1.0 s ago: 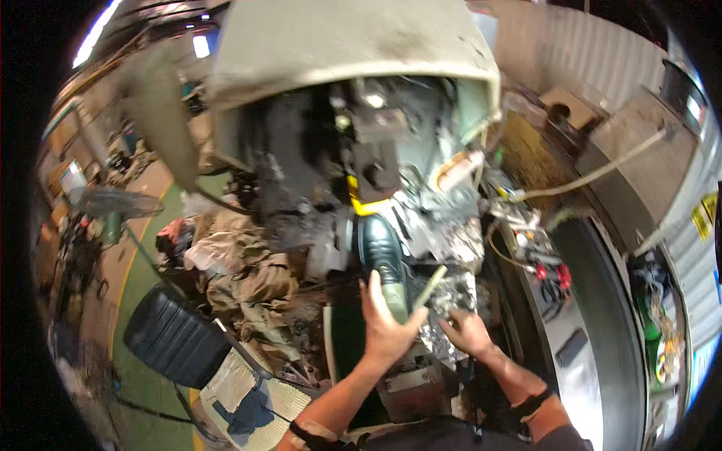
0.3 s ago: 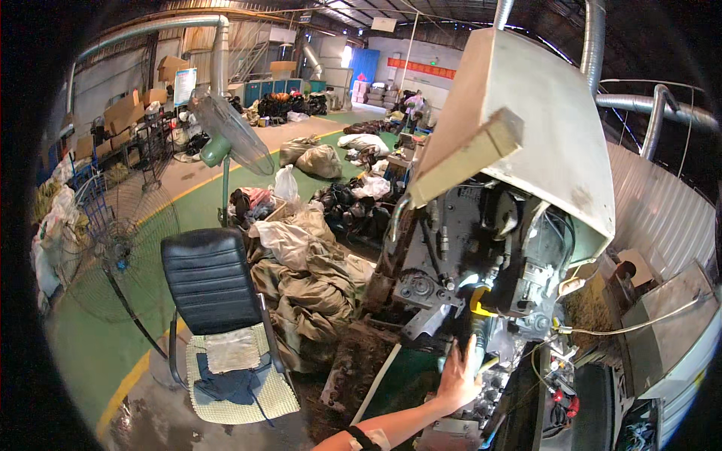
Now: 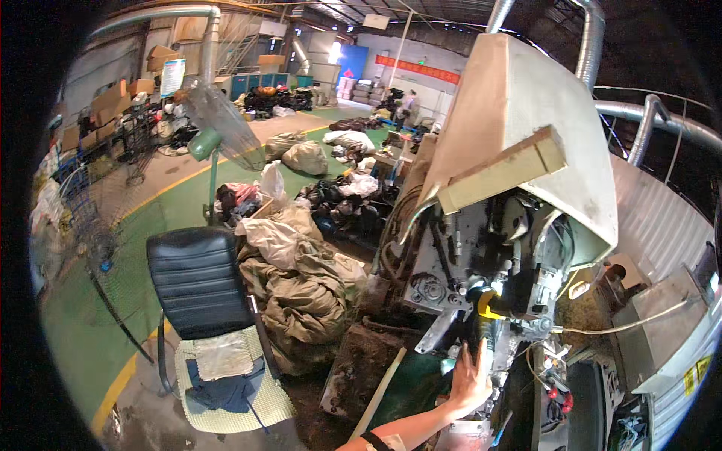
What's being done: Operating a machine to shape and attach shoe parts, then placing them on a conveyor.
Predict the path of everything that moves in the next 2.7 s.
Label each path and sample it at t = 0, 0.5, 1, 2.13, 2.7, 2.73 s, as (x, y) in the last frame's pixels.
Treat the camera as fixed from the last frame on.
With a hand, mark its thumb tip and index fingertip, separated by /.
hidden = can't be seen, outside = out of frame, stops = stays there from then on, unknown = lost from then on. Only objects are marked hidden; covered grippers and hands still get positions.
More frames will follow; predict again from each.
black shoe on a green last: (483, 336) hidden hidden hidden (493, 328) (495, 326)
left hand: (487, 374)/(484, 338) (538, 414)/(556, 381) outside (519, 365)/(533, 335) (491, 358)/(485, 319) (493, 357)/(486, 319)

